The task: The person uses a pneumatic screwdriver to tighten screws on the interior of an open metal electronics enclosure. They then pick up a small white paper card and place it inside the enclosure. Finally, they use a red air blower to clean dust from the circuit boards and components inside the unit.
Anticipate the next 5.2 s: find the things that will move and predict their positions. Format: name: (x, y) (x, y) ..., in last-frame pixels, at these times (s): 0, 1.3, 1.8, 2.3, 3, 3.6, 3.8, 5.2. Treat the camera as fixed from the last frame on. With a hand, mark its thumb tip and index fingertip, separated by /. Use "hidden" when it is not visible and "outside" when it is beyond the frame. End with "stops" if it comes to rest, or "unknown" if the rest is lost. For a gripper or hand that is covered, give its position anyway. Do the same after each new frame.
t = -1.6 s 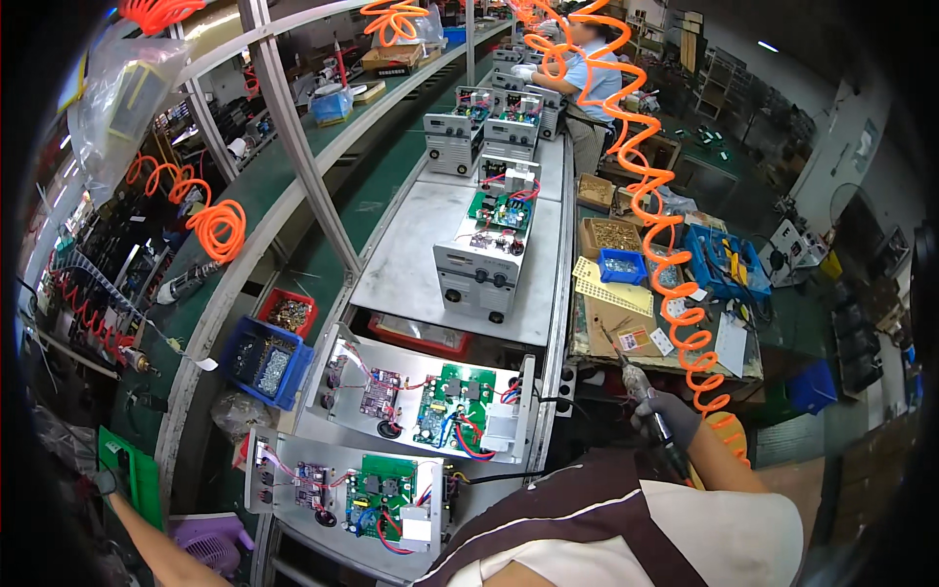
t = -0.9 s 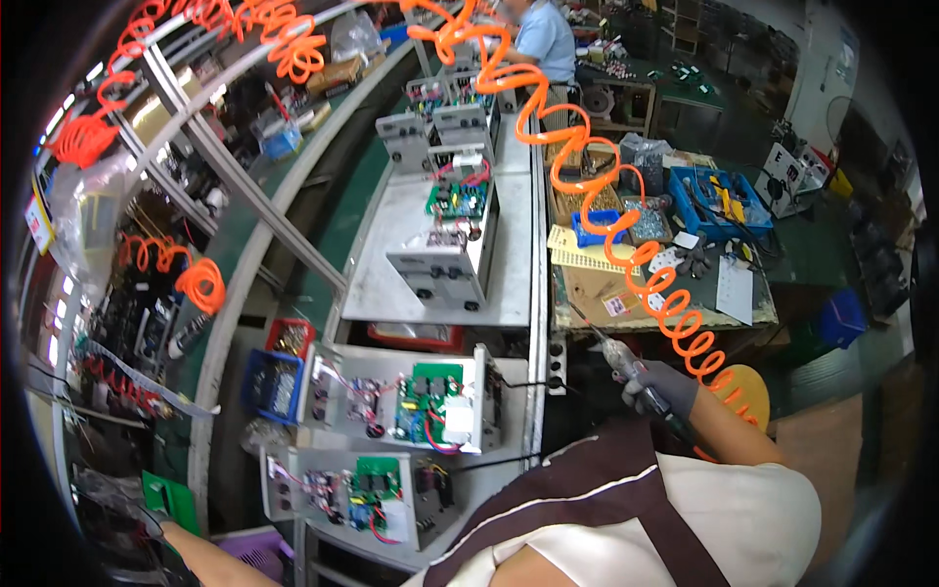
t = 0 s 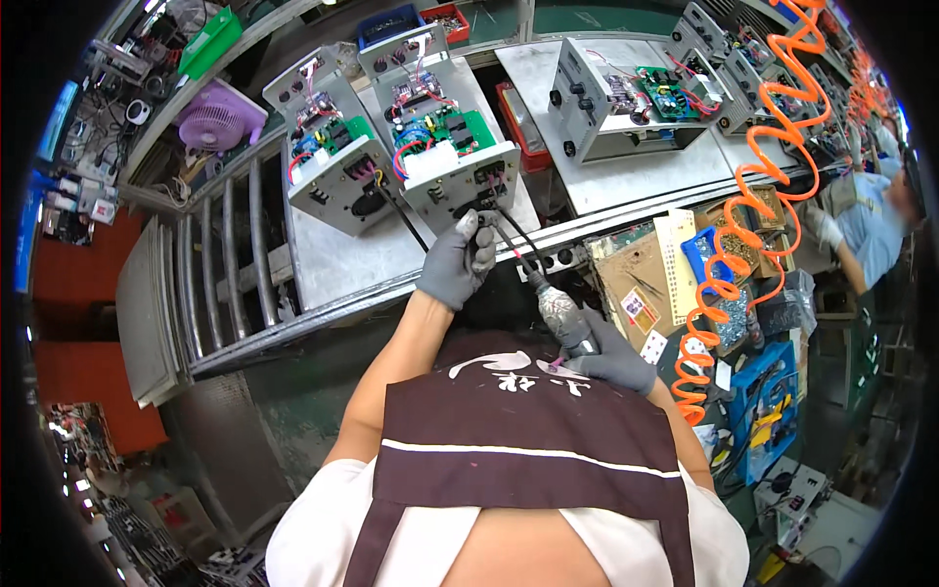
pneumatic screwdriver: (563, 317) (554, 303) (561, 270) (557, 301) (537, 280) (530, 280) (531, 282) hidden
left hand: (469, 212)/(490, 218) (485, 210)/(502, 209) (541, 266)/(544, 263) (492, 206)/(499, 218) (496, 198)/(499, 207) (494, 200)/(496, 213) (497, 199)/(498, 215) (481, 228)/(475, 216)
right hand: (572, 365)/(566, 330) (559, 348)/(549, 311) (548, 284)/(550, 261) (556, 344)/(559, 319) (526, 317)/(539, 294) (514, 318)/(539, 289) (513, 317)/(537, 292) (739, 377)/(757, 367)

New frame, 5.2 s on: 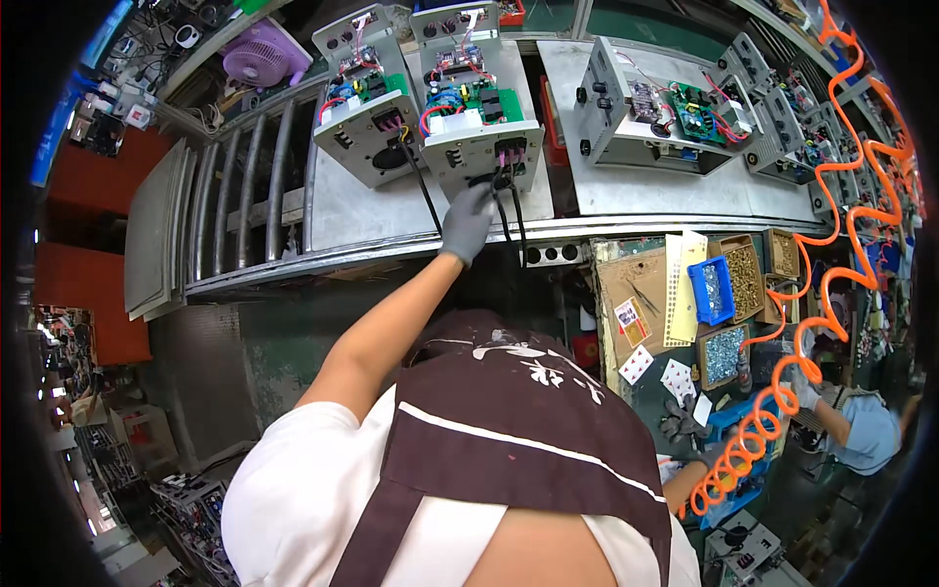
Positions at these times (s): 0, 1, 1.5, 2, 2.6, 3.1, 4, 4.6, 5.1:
open metal electronics enclosure: (362, 100) (366, 88) (360, 118) (295, 113) (267, 117) (269, 117) (267, 130) stops
open metal electronics enclosure: (472, 103) (472, 103) (466, 104) (390, 126) (349, 131) stops
white card with red triangle stickers: (635, 365) (635, 365) (635, 365) (635, 365) (645, 350) (633, 372) (355, 180) (337, 176) (333, 177)
grey metal conveyor pallet: (396, 205) (396, 205) (395, 184) (445, 173) (286, 211) stops
left hand: (493, 201)/(490, 189) (391, 105)/(381, 97) (329, 155)/(324, 160) (246, 162)/(246, 154) (299, 160)/(294, 143) (271, 174)/(278, 157) (385, 195)/(402, 196) (370, 187)/(392, 198) (371, 189)/(385, 196)
right hand: (718, 412)/(738, 407) (604, 273)/(637, 260) (487, 157)/(511, 128) (332, 194)/(346, 175) (630, 359)/(649, 339) (626, 380)/(642, 356) (412, 199)/(403, 176) (393, 190)/(380, 178) (384, 182)/(370, 171)

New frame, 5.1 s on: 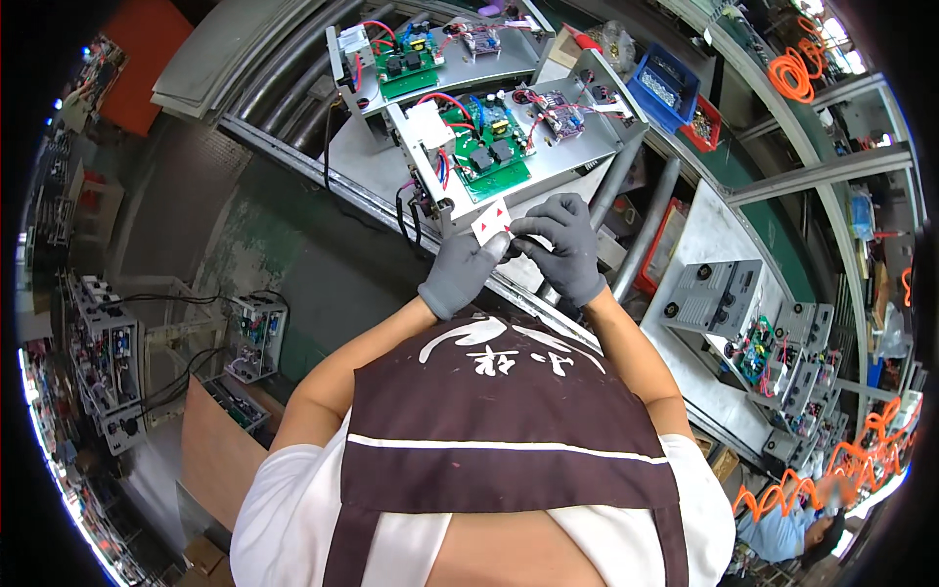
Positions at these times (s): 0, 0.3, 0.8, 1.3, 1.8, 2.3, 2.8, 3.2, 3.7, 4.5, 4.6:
white card with red triangle stickers: (493, 225) (485, 227) (481, 241) (512, 228) (511, 255) (507, 254) (520, 241) (482, 150) (311, 57) (328, 45) (329, 43)
left hand: (503, 240)/(505, 246) (483, 220)/(498, 221) (469, 240)/(481, 243) (487, 231)/(498, 236) (478, 253)/(490, 256) (473, 251)/(484, 254) (499, 253)/(498, 274) (460, 186)/(475, 187) (343, 94)/(361, 98) (368, 82)/(382, 77) (371, 79)/(390, 82)
right hand: (521, 245)/(520, 228) (517, 243)/(520, 232) (491, 134)/(499, 103) (513, 255)/(513, 241) (504, 276)/(504, 264) (501, 274)/(503, 266) (514, 268)/(518, 252) (485, 219)/(484, 192) (358, 95)/(354, 76) (388, 80)/(382, 64) (389, 82)/(381, 65)

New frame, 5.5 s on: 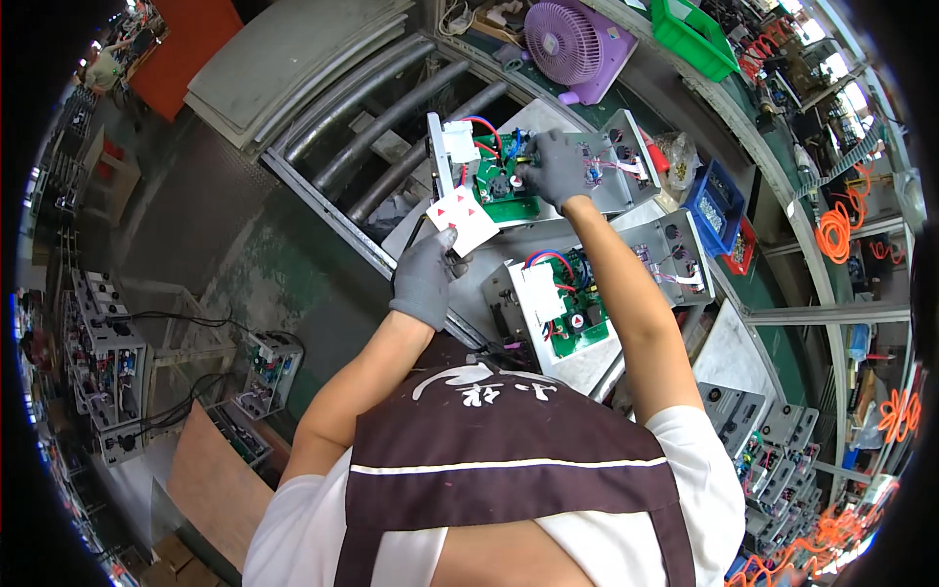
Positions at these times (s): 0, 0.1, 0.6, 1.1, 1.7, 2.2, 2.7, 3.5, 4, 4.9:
white card with red triangle stickers: (462, 220) (462, 215) (469, 192) (415, 98) (412, 81) (435, 98) (437, 145) (440, 147) (430, 137) (429, 155)
left hand: (448, 233)/(461, 227) (447, 228)/(460, 226) (450, 175)/(464, 179) (394, 99)/(424, 102) (412, 84)/(427, 97) (434, 97)/(431, 111) (434, 133)/(444, 141) (431, 135)/(438, 146) (419, 121)/(430, 134) (419, 142)/(426, 152)
right hand: (522, 170)/(530, 151) (527, 161)/(536, 138) (498, 163)/(504, 126) (412, 107)/(428, 96) (426, 87)/(423, 70) (443, 95)/(440, 83) (498, 138)/(501, 136) (504, 167)/(511, 159) (478, 161)/(500, 180) (489, 174)/(489, 173)

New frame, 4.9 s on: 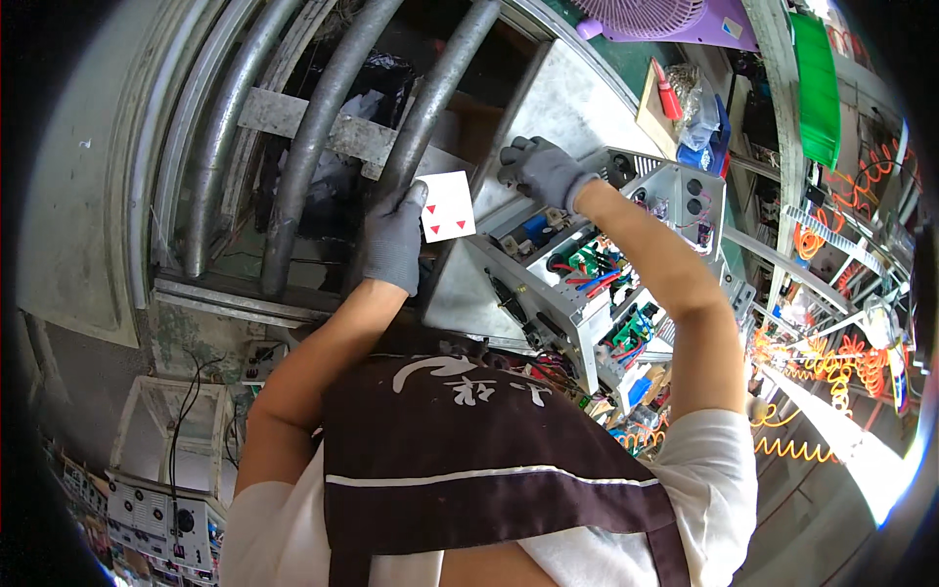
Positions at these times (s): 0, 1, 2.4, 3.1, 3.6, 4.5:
white card with red triangle stickers: (445, 205) (433, 207) (501, 248) (581, 376) (581, 422) hidden
left hand: (419, 186)/(426, 187) (412, 189)/(418, 191) (494, 233)/(507, 235) (539, 384)/(549, 380) (556, 440)/(546, 417) (568, 448)/(562, 441)
right hand: (515, 185)/(510, 178) (523, 187)/(525, 181) (532, 262)/(532, 245) (592, 391)/(604, 413) (614, 352)/(616, 338) (522, 289)/(517, 280)

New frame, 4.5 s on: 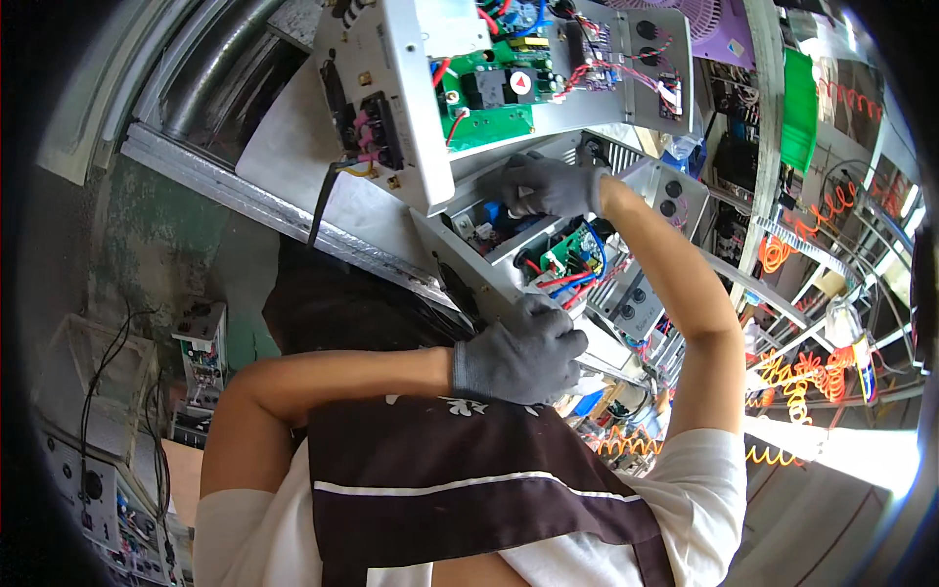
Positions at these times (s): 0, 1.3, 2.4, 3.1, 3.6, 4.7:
open metal electronics enclosure: hidden (636, 312) (636, 312) (636, 312) (636, 312) (622, 297)
white card with red triangle stickers: hidden (635, 376) (650, 330) (637, 321) hidden (658, 253)
left hand: (555, 386)/(549, 375) (646, 367)/(632, 361) (649, 329)/(635, 333) (642, 314)/(629, 321) (641, 309)/(632, 311) (666, 254)/(660, 238)
right hand: (514, 208)/(509, 200) (647, 378)/(650, 372) (644, 348)/(651, 350) (664, 306)/(671, 305) (638, 336)/(644, 330) (677, 318)/(688, 305)

